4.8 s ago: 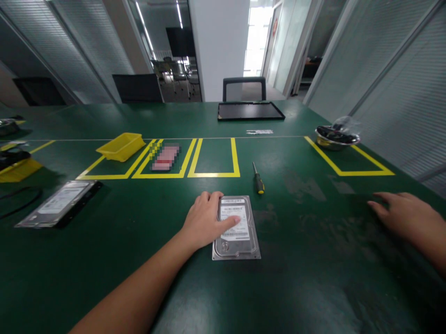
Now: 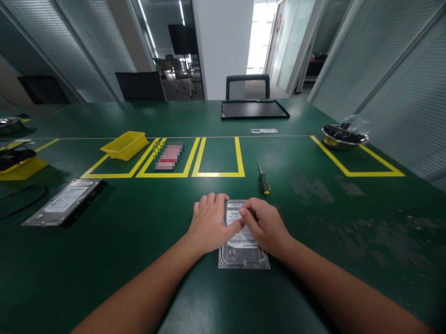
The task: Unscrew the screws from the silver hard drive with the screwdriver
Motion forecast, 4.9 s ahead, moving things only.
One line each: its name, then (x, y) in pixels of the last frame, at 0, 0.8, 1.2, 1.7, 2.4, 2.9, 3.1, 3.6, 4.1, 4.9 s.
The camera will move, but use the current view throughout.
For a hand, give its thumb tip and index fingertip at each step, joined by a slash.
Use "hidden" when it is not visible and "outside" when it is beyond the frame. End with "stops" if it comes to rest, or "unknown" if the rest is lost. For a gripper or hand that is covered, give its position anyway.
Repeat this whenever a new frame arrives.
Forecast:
green and yellow screwdriver: (264, 184) (264, 184) (264, 184) (264, 184) (267, 179) (273, 185) (274, 181) (268, 182) (252, 197) (249, 202)
left hand: (242, 218)/(230, 202) (242, 216)/(245, 215) (238, 212)/(241, 212) (228, 207)/(231, 209) (229, 202)/(230, 205) (240, 209)/(241, 211) (241, 204)/(242, 207) (218, 192)/(220, 193) (222, 201)/(225, 203) (218, 198)/(223, 200)
right hand: (243, 211)/(244, 216) (243, 211)/(247, 220) (245, 210)/(243, 218) (261, 195)/(258, 187) (263, 193)/(262, 185) (269, 185)/(266, 175) (269, 183)/(269, 172) (276, 173)/(270, 174) (261, 180)/(253, 186) (258, 187)/(251, 190)

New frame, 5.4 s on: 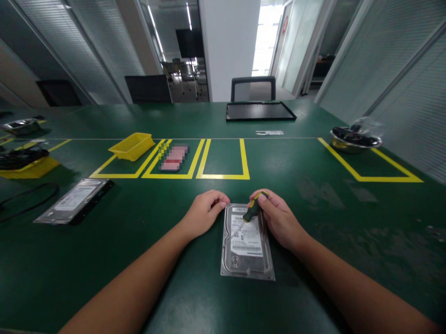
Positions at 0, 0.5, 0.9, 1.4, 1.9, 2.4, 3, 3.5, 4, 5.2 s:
green and yellow screwdriver: (252, 211) (253, 213) (253, 213) (254, 214) (254, 213) (256, 214) (254, 217) (253, 218) (253, 216) (281, 192)
right hand: (259, 196)/(252, 198) (258, 196)/(252, 201) (258, 197)/(251, 201) (258, 197)/(251, 202) (260, 197)/(253, 200) (262, 197)/(255, 201) (261, 199)/(254, 204) (260, 200)/(253, 205) (264, 197)/(253, 204) (292, 165)/(274, 172)

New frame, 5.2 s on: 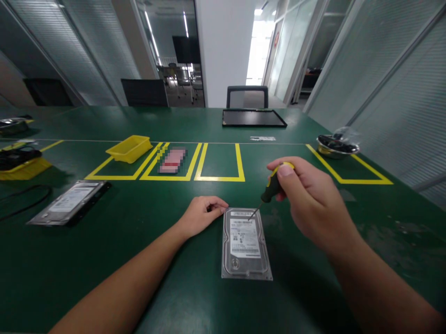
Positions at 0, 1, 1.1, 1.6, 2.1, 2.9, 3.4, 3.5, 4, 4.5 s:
green and yellow screwdriver: (272, 187) (246, 186) (246, 187) (247, 189) (238, 187) (235, 186) (236, 185) (236, 185) (233, 186) (231, 185)
right hand: (280, 166)/(267, 173) (246, 175)/(244, 177) (245, 177)/(243, 177) (245, 180)/(247, 171) (240, 182)/(240, 176) (236, 179)/(237, 173) (236, 176)/(240, 174) (236, 176)/(238, 174) (235, 180)/(231, 176) (238, 179)/(227, 177)

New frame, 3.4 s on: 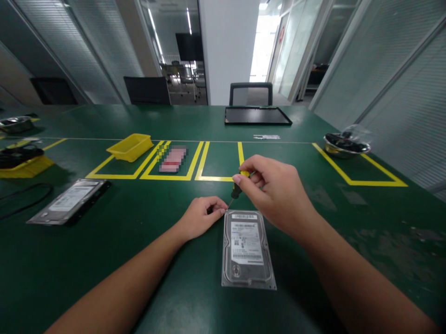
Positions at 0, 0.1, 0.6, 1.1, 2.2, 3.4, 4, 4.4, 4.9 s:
green and yellow screwdriver: (238, 188) (238, 188) (234, 189) (232, 189) (230, 186) stops
left hand: (224, 211)/(227, 212) (224, 211)/(227, 212) (224, 210)/(226, 213) (224, 210)/(226, 212) (232, 226)/(227, 212) stops
right hand: (237, 178)/(242, 176) (238, 178)/(240, 176) (236, 183)/(232, 178) (240, 182)/(227, 180) (236, 178)/(225, 175) (239, 179)/(219, 171) (235, 180)/(221, 172) (230, 178)/(224, 174) (238, 178)/(220, 173)

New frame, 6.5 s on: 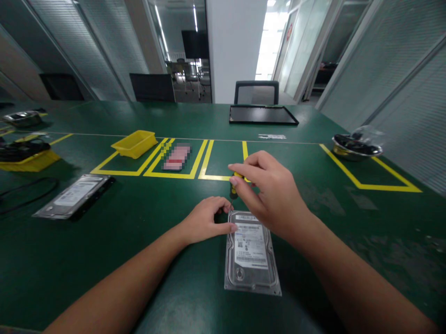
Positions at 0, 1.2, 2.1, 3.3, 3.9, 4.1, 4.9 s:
right hand: (237, 179)/(231, 175) (249, 178)/(228, 171) (236, 178)/(234, 179) (237, 177)/(231, 177) (241, 178)/(225, 172) (238, 180)/(225, 175) (246, 177)/(227, 171)

